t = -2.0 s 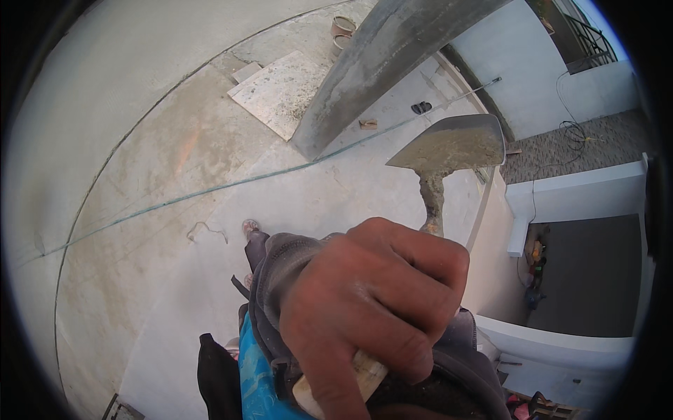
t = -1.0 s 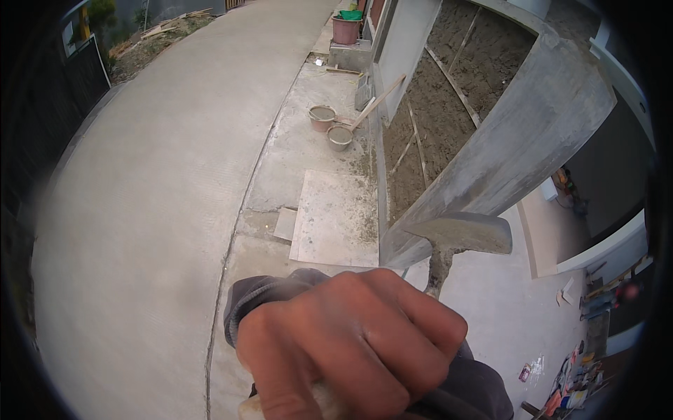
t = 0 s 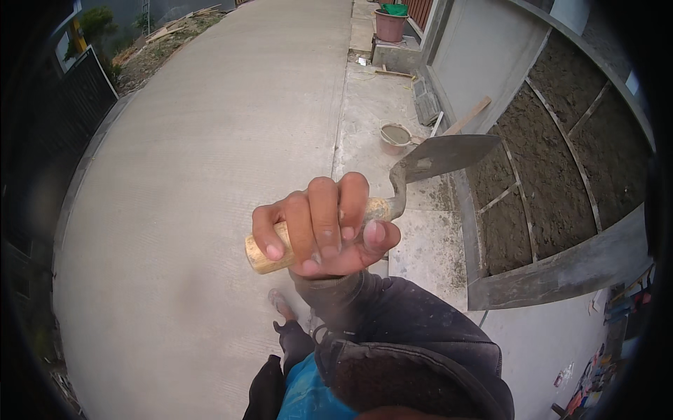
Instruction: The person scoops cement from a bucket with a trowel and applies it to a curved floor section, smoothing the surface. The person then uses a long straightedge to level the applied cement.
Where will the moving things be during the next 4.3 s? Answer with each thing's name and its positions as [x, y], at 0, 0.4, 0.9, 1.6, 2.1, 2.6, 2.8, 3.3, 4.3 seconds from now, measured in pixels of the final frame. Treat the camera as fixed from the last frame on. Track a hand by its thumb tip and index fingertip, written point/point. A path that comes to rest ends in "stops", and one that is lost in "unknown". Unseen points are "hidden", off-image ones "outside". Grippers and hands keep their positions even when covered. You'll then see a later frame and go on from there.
steel trowel with wooden handle: [405, 173] [376, 225] [363, 195] [369, 247] [429, 251] [454, 213] [445, 199] [445, 198] [467, 162]
orange bucket with pink float and tools: hidden hidden hidden [346, 106] [413, 141] [423, 153] [418, 155] [411, 153] [425, 151]
left hand: outside [268, 154]/[270, 144] [251, 167]/[250, 167] [334, 107]/[333, 107] [391, 135]/[389, 136] [403, 155]/[402, 155] [400, 156]/[398, 158] [394, 155]/[389, 155] [428, 179]/[425, 179]
right hand: [365, 231]/[356, 233] [358, 233]/[369, 236] [355, 203]/[364, 206] [364, 241]/[358, 252] [422, 247]/[421, 256] [451, 214]/[454, 220] [442, 201]/[445, 206] [442, 197]/[444, 203] [464, 158]/[464, 163]

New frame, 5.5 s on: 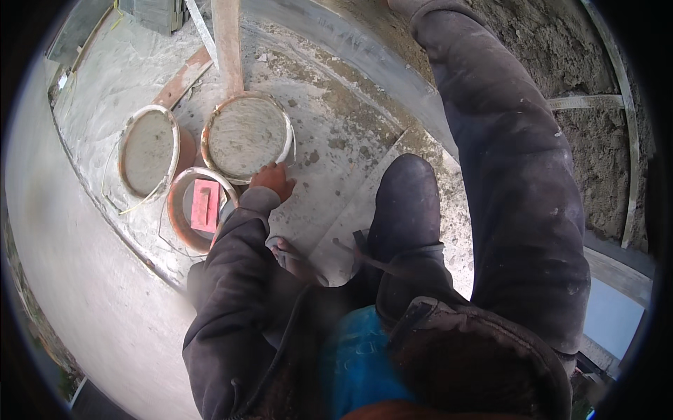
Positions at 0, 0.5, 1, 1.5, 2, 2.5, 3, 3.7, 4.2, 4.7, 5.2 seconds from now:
steel trowel with wooden handle: hidden hidden [434, 42] [449, 58] [493, 104] [316, 21] [401, 66] [427, 85] [427, 102] [367, 127] [359, 136]
orange bucket of cement: [247, 138] [247, 138] [242, 138] [252, 131] [247, 140] [269, 153] [322, 165] [327, 157] [325, 158] [308, 155] [301, 152]
left hand: [293, 182]/[282, 171] [295, 179]/[284, 167] [288, 175]/[280, 164] [271, 140]/[264, 151] [225, 115]/[217, 136] [253, 112]/[243, 131] [323, 116]/[307, 131] [309, 133]/[302, 147] [309, 128]/[304, 143] [318, 123]/[315, 141] [250, 144]/[249, 144]
right hand: outside outside [463, 57]/[465, 56] [479, 71]/[478, 68] [502, 129]/[504, 113] [311, 37]/[321, 37] [395, 74]/[394, 79] [442, 100]/[449, 89] [449, 121]/[454, 107] [398, 145]/[391, 128] [381, 165]/[377, 147]

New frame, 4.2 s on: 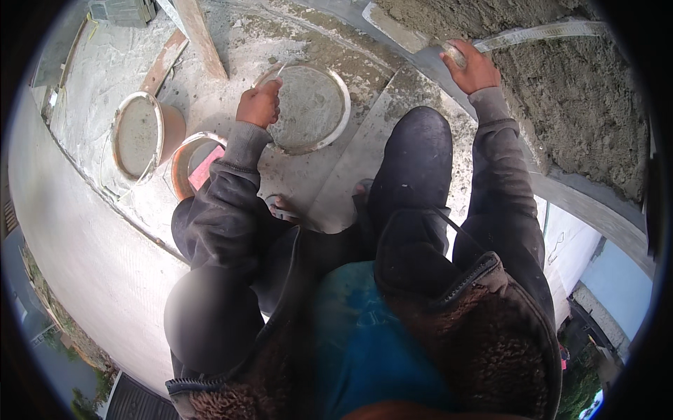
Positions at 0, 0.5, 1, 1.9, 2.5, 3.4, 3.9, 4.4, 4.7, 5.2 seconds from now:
steel trowel with wooden handle: [415, 39] [345, 69] [339, 81] [321, 115] [351, 88] [326, 111] [344, 65] [352, 106] [330, 118] [364, 80]
orange bucket of cement: [303, 107] [285, 107] [287, 107] [310, 97] [299, 102] [304, 98] [300, 100] stops
left hand: [281, 79]/[278, 96] [290, 73]/[292, 92] [235, 107]/[236, 107] [258, 108]/[259, 99] [250, 113]/[252, 103] [261, 106]/[261, 98] stops
right hand: [442, 56]/[447, 42] [382, 84]/[372, 67] [367, 108]/[360, 90] [340, 129]/[344, 114] [363, 118]/[361, 101] [336, 122]/[341, 117] [367, 93]/[363, 76] [368, 118]/[372, 107] [337, 129]/[342, 120] [378, 108]/[385, 97]

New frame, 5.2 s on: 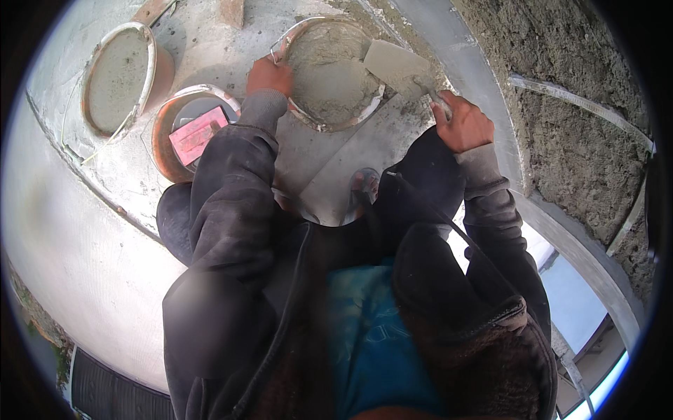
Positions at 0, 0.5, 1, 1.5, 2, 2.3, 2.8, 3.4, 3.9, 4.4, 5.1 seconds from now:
steel trowel with wooden handle: [412, 76] [367, 82] [358, 87] [429, 93] [576, 109] [493, 57] [498, 49] [531, 103] [528, 78] [513, 108] [389, 66]
orange bucket of cement: [332, 73] [333, 73] [343, 75] [314, 72] [302, 73] [302, 74] [287, 75] [293, 72] [302, 72] [317, 72] [330, 75]
left hand: [283, 66]/[281, 60] [284, 63]/[282, 57] [299, 69]/[294, 60] [255, 63]/[259, 63] [242, 63]/[249, 61] [244, 67]/[248, 59] [231, 68]/[233, 66] [239, 61]/[240, 59] [247, 59]/[250, 59] [258, 71]/[256, 59] [285, 66]/[281, 63]
right hand: [420, 110]/[426, 99] [392, 113]/[398, 96] [375, 101]/[381, 86] [451, 121]/[458, 109] [573, 125]/[564, 121] [496, 92]/[504, 83] [489, 79]/[495, 72] [529, 130]/[535, 123] [525, 108]/[532, 100] [513, 143]/[519, 134] [411, 104]/[415, 90]

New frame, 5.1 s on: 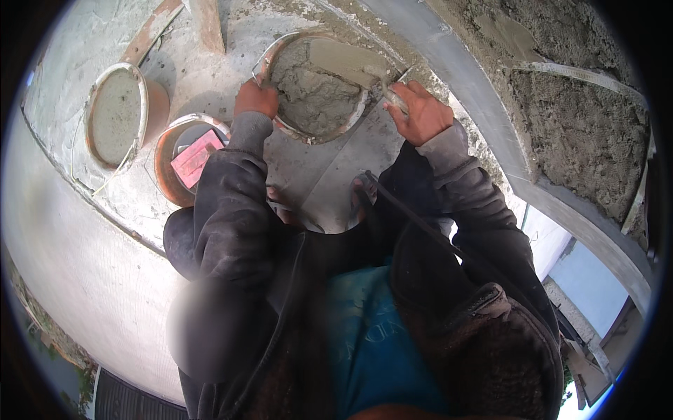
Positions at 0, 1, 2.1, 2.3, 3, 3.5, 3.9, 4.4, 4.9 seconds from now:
steel trowel with wooden handle: [366, 69] [502, 56] [525, 30] [554, 46] [490, 9] [533, 43] [525, 54] [573, 103] [507, 38]
orange bucket of cement: [313, 86] [304, 81] [285, 92] [286, 92] [289, 92] [280, 96] [274, 94] [277, 91] [285, 90]
left hand: [268, 83]/[265, 80] [246, 82]/[242, 74] [230, 93]/[226, 99] [232, 93]/[228, 99] [232, 89]/[225, 101] [226, 96]/[223, 102] [224, 99]/[216, 103] [224, 93]/[222, 100] [227, 87]/[224, 95]
right hand: [393, 104]/[396, 90] [527, 68]/[520, 77] [528, 58]/[531, 53] [557, 76]/[561, 70] [492, 36]/[499, 30] [527, 71]/[534, 66] [527, 83]/[533, 77] [570, 132]/[574, 128] [509, 67]/[516, 62]

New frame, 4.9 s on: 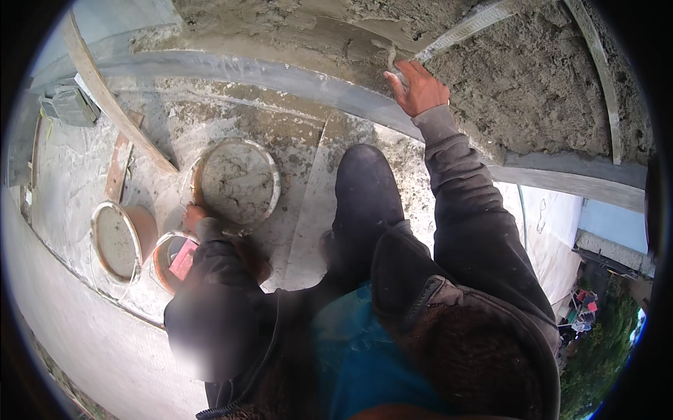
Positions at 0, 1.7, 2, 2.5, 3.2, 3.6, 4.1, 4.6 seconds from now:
steel trowel with wooden handle: [374, 46] [260, 169] [293, 154] [282, 168] outside [314, 55] outside outside
orange bucket of cement: [237, 184] [248, 183] [250, 177] [256, 173] [238, 184] stops
left hand: [190, 200]/[192, 205] [203, 188]/[208, 191] [205, 181]/[210, 184] [209, 179]/[212, 182] [187, 194]/[195, 198] [190, 193]/[196, 199] [186, 193]/[197, 193] [187, 192]/[197, 191]
right hand: [390, 75]/[398, 63] [289, 171]/[279, 161] [316, 153]/[314, 139] [300, 170]/[302, 153] [346, 3]/outside [324, 74]/[331, 59] [323, 30]/[337, 16] [408, 20]/[426, 11]

